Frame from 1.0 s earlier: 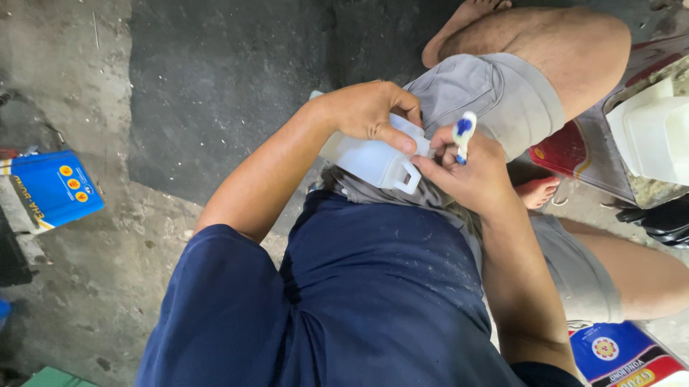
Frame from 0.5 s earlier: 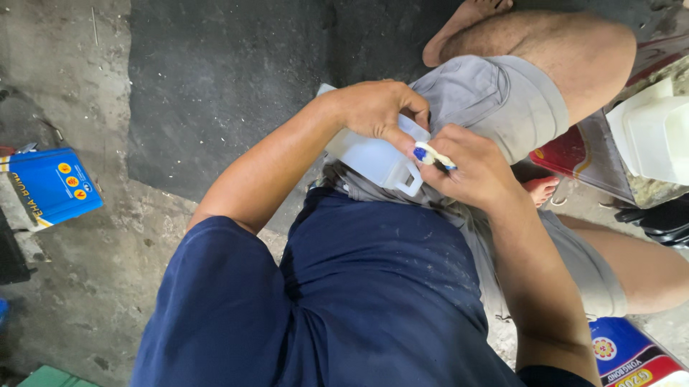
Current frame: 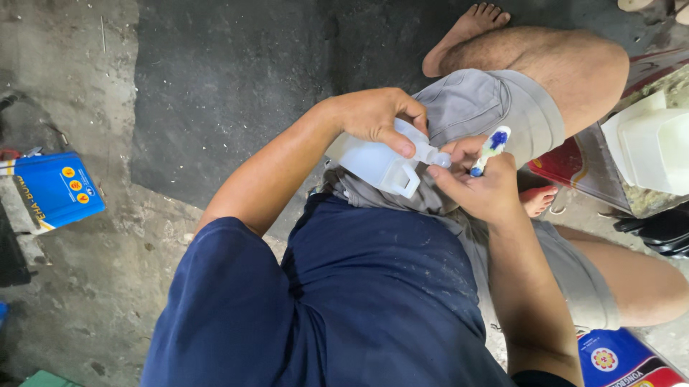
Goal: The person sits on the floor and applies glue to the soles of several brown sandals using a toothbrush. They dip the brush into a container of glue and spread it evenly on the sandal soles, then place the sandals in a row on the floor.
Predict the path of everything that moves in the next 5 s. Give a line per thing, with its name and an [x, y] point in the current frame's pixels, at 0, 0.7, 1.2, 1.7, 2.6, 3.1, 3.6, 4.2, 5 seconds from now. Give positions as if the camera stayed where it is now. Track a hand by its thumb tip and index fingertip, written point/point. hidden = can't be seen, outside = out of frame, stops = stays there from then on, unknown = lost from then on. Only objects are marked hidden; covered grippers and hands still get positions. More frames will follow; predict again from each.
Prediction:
translucent white plastic jug: [377, 157] [513, 29] [631, 49] [680, 133] outside outside outside outside outside
blue and white toothbrush: [489, 152] outside outside outside outside outside outside outside outside
left hand: [409, 161]/[419, 142] outside outside [676, 64]/outside [660, 194]/outside outside unknown
right hand: [434, 170]/[457, 157] outside outside [601, 222]/[647, 221] outside outside outside outside outside

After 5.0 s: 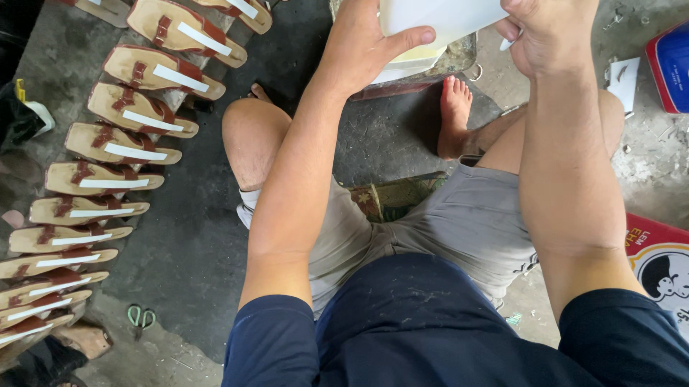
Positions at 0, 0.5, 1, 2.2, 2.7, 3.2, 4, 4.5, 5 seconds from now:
translucent white plastic jug: [441, 15] [444, 19] [444, 18] [449, 16] [475, 14] [488, 9] [455, 20] [456, 20] [447, 16]
blue and white toothbrush: [507, 43] [504, 40] [510, 39] [542, 34] [576, 34] [599, 24] [540, 28] [541, 27] [524, 33]
right hand: outside outside outside outside/[562, 3] outside outside outside outside outside

